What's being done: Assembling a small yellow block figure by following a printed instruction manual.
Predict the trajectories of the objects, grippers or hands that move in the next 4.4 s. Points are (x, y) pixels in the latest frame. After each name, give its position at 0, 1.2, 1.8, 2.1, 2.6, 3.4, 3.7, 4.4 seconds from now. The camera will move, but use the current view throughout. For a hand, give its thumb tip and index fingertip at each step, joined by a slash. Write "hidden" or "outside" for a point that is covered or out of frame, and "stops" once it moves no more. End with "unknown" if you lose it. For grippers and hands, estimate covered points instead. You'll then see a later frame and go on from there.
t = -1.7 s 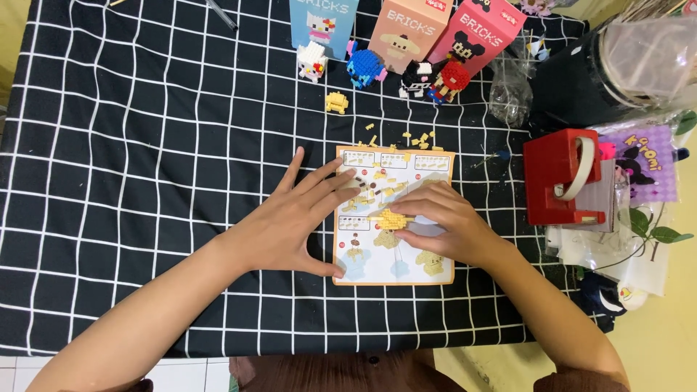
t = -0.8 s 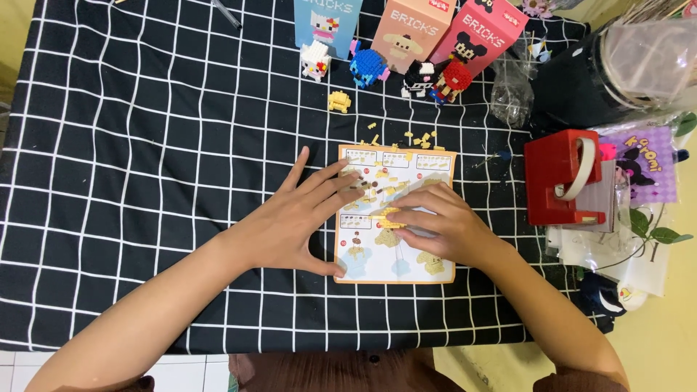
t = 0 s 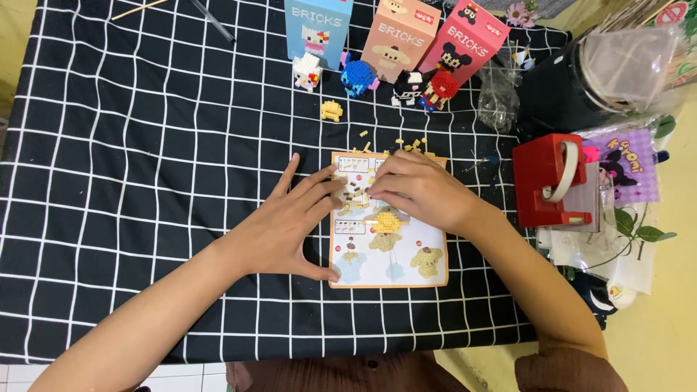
yellow block figure head: (387, 222) (387, 222) (387, 222) (386, 223) (378, 226) (353, 181) (353, 182) (359, 189)
left hand: (340, 283)/(341, 209) (340, 281)/(354, 201) (379, 253)/(382, 220) (384, 235)/(394, 211) (377, 235)/(389, 213) (355, 195)/(356, 161) (354, 196)/(357, 162) (360, 201)/(364, 169)
right hand: (376, 197)/(370, 193) (398, 189)/(396, 188) (395, 195)/(396, 196) (401, 195)/(400, 199) (406, 194)/(401, 196) (406, 196)/(404, 198) (407, 198)/(405, 198) (398, 197)/(395, 199)

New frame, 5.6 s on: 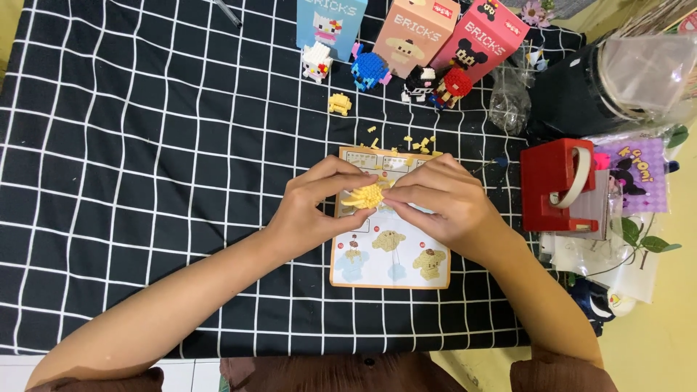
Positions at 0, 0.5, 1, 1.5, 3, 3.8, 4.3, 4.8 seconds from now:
yellow block figure head: (366, 197) (366, 196) (367, 196) (367, 195) (362, 176) stops
left hand: (370, 208)/(375, 179) (370, 208)/(375, 178) (369, 209)/(374, 178) (371, 211)/(376, 179) (365, 198)/(366, 156) (362, 197)/(364, 159) stops
right hand: (391, 196)/(385, 199) (392, 196)/(386, 199) (392, 193)/(386, 198) (390, 194)/(384, 195) (395, 227)/(397, 232) stops

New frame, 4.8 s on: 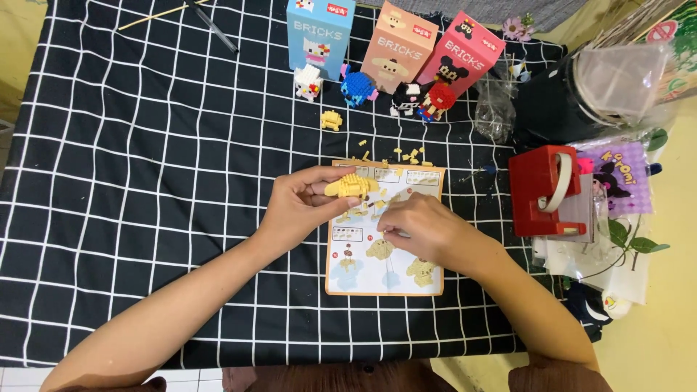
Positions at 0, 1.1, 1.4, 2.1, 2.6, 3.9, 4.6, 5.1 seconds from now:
yellow block figure head: (351, 186) (352, 189) (353, 192) (337, 169) (332, 163) (326, 159) (343, 180) (348, 199)
left hand: (355, 209)/(354, 173) (357, 210)/(355, 174) (359, 214)/(358, 176) (346, 186)/(341, 151) (337, 176)/(334, 143) (335, 174)/(328, 136) (356, 203)/(350, 161) (361, 222)/(360, 183)
right hand: (386, 236)/(388, 240) (388, 237)/(393, 240) (381, 215)/(375, 213) (400, 192)/(393, 188) (366, 212)/(360, 211) (376, 184)/(370, 180) (387, 187)/(375, 182) (370, 198)/(365, 190)

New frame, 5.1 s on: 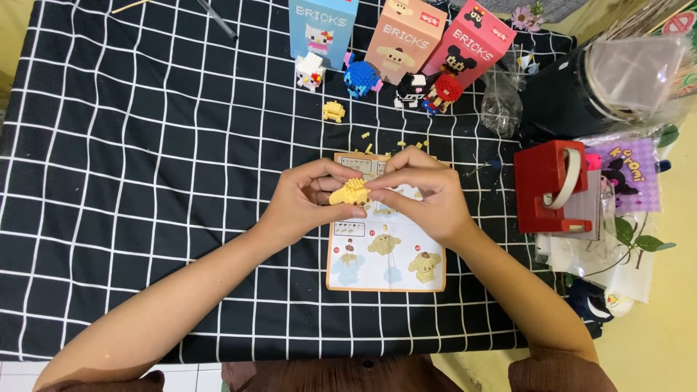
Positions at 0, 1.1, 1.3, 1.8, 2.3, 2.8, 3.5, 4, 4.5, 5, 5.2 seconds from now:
left hand: (364, 216)/(362, 176) (362, 214)/(360, 177) (361, 214)/(361, 176) (363, 210)/(364, 174) (363, 209)/(366, 172) (362, 208)/(364, 170) (362, 208)/(364, 171) (359, 203)/(360, 171) stops

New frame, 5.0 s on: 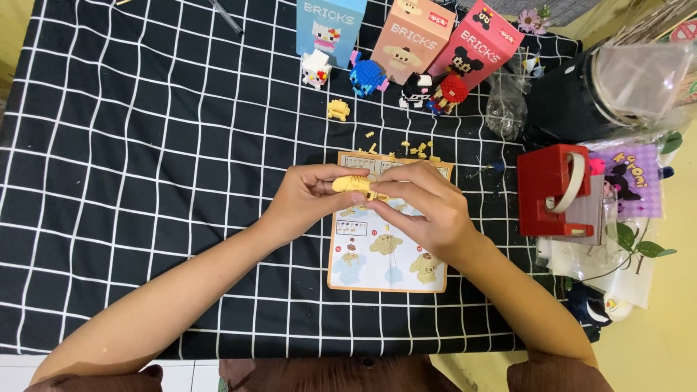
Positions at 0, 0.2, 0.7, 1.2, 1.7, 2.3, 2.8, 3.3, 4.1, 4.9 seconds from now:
yellow block figure head: (354, 185) (353, 186) (355, 189) (364, 213) (370, 210) (366, 212) (367, 215) (366, 214) (333, 149) (345, 165)
left hand: (365, 201)/(369, 173) (366, 202)/(369, 176) (369, 208)/(372, 173) (373, 235)/(377, 198) (371, 227)/(376, 195) (370, 232)/(376, 201) (372, 234)/(379, 207) (372, 237)/(377, 202) (338, 163)/(335, 127) (345, 178)/(337, 145)
right hand: (370, 197)/(368, 189) (369, 201)/(366, 192) (372, 203)/(369, 204) (387, 226)/(406, 235) (383, 219)/(395, 202) (385, 221)/(388, 219) (385, 231)/(380, 227) (389, 221)/(394, 219) (366, 204)/(356, 203) (390, 174)/(380, 173)

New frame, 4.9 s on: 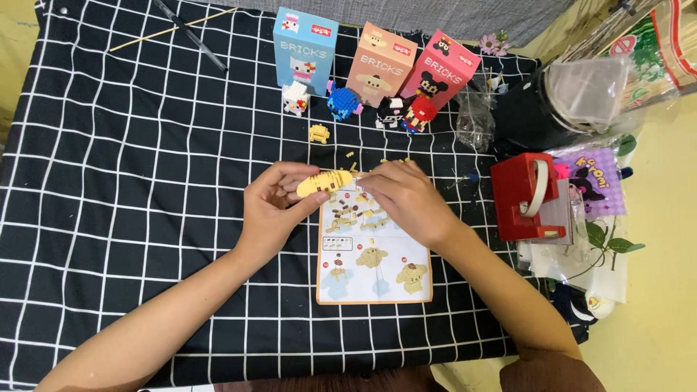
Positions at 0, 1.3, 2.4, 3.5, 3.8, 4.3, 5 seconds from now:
yellow block figure head: (326, 183) (348, 219) (363, 236) (364, 239) (362, 239) (357, 225) (352, 225)
left hand: (327, 195)/(317, 165) (349, 236)/(354, 194) (363, 255)/(359, 228) (362, 258)/(359, 234) (360, 257)/(359, 232) (358, 242)/(356, 211) (357, 243)/(351, 217)
right hand: (370, 189)/(361, 189) (431, 204)/(433, 197) (379, 240)/(371, 230) (379, 244)/(375, 223) (374, 245)/(374, 225) (365, 239)/(362, 226) (364, 230)/(360, 227)

